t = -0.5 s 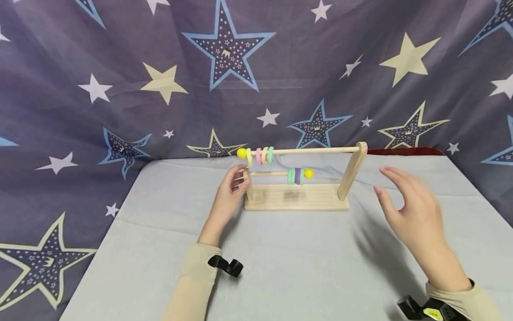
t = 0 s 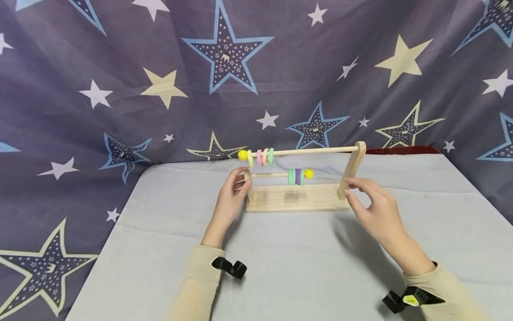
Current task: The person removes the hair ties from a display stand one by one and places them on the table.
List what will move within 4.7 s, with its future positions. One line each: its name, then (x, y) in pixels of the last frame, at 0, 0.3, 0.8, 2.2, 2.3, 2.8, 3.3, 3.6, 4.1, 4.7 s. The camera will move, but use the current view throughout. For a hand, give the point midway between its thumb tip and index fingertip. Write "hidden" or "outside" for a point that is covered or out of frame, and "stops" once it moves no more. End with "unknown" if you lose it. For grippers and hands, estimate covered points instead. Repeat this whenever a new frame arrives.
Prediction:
green hair tie: (302, 177) (302, 177) (302, 177) (305, 176) (306, 176) (312, 175) (317, 175) (319, 179) (312, 186) (298, 193)
right hand: (340, 186) (319, 186) (303, 185) (301, 184) (303, 183) (308, 181) (314, 183) (314, 187) (310, 194) (297, 201)

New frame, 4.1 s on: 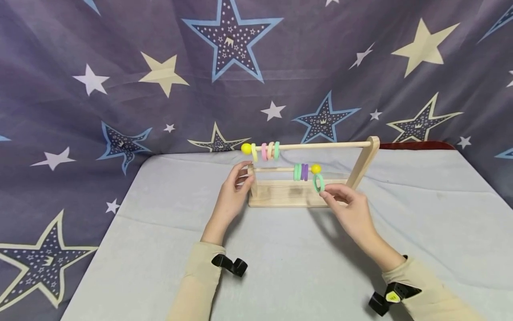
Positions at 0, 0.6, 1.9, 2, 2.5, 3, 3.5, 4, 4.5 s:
green hair tie: (319, 183) (304, 190) (268, 213) (268, 213) (266, 215) stops
right hand: (317, 191) (302, 198) (269, 215) (269, 215) (266, 218) (263, 220) (275, 212) (294, 196) (306, 183)

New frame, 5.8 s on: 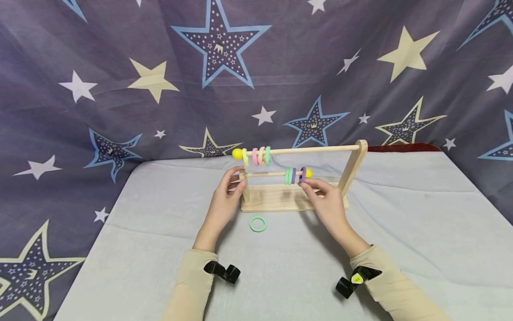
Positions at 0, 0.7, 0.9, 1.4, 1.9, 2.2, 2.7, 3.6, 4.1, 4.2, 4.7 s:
purple hair tie: (304, 174) (309, 173) (311, 173) (313, 178) (307, 188) (303, 194) (292, 205) (280, 218) (277, 220) stops
right hand: (296, 183) (302, 180) (304, 181) (306, 186) (303, 197) (299, 202) (288, 212) (280, 225) stops

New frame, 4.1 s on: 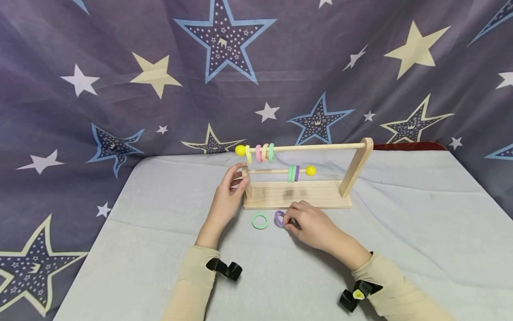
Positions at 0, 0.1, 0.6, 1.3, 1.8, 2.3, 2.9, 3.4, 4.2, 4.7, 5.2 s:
purple hair tie: (297, 173) (297, 173) (297, 173) (297, 173) (297, 173) (297, 173) (297, 174) (302, 174) (309, 171) (315, 172) (318, 176)
right hand: (280, 224) (280, 224) (280, 222) (292, 199) (296, 190) (293, 182) (291, 185) (298, 181) (304, 179) (309, 179) (311, 184)

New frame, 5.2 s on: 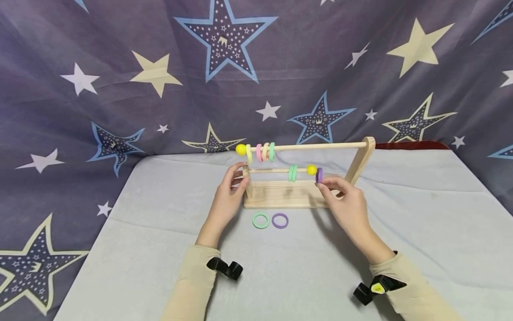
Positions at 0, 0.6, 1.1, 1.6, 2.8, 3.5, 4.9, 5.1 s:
purple hair tie: (319, 176) (318, 184) (311, 199) (305, 209) (300, 217) stops
right hand: (312, 184) (312, 192) (307, 207) (303, 216) (300, 223) (298, 224) (294, 187) (292, 184)

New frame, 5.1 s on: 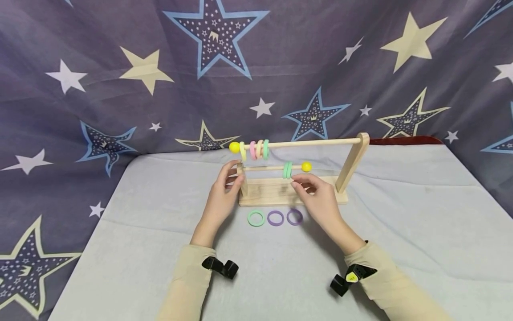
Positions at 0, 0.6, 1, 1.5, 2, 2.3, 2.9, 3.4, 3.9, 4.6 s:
green hair tie: (289, 170) (289, 170) (291, 171) (298, 169) (304, 168) (307, 169) (311, 169) (316, 176) (314, 185) (312, 201)
right hand: (287, 181) (283, 180) (285, 180) (292, 178) (298, 177) (299, 177) (304, 177) (310, 184) (311, 194) (311, 209)

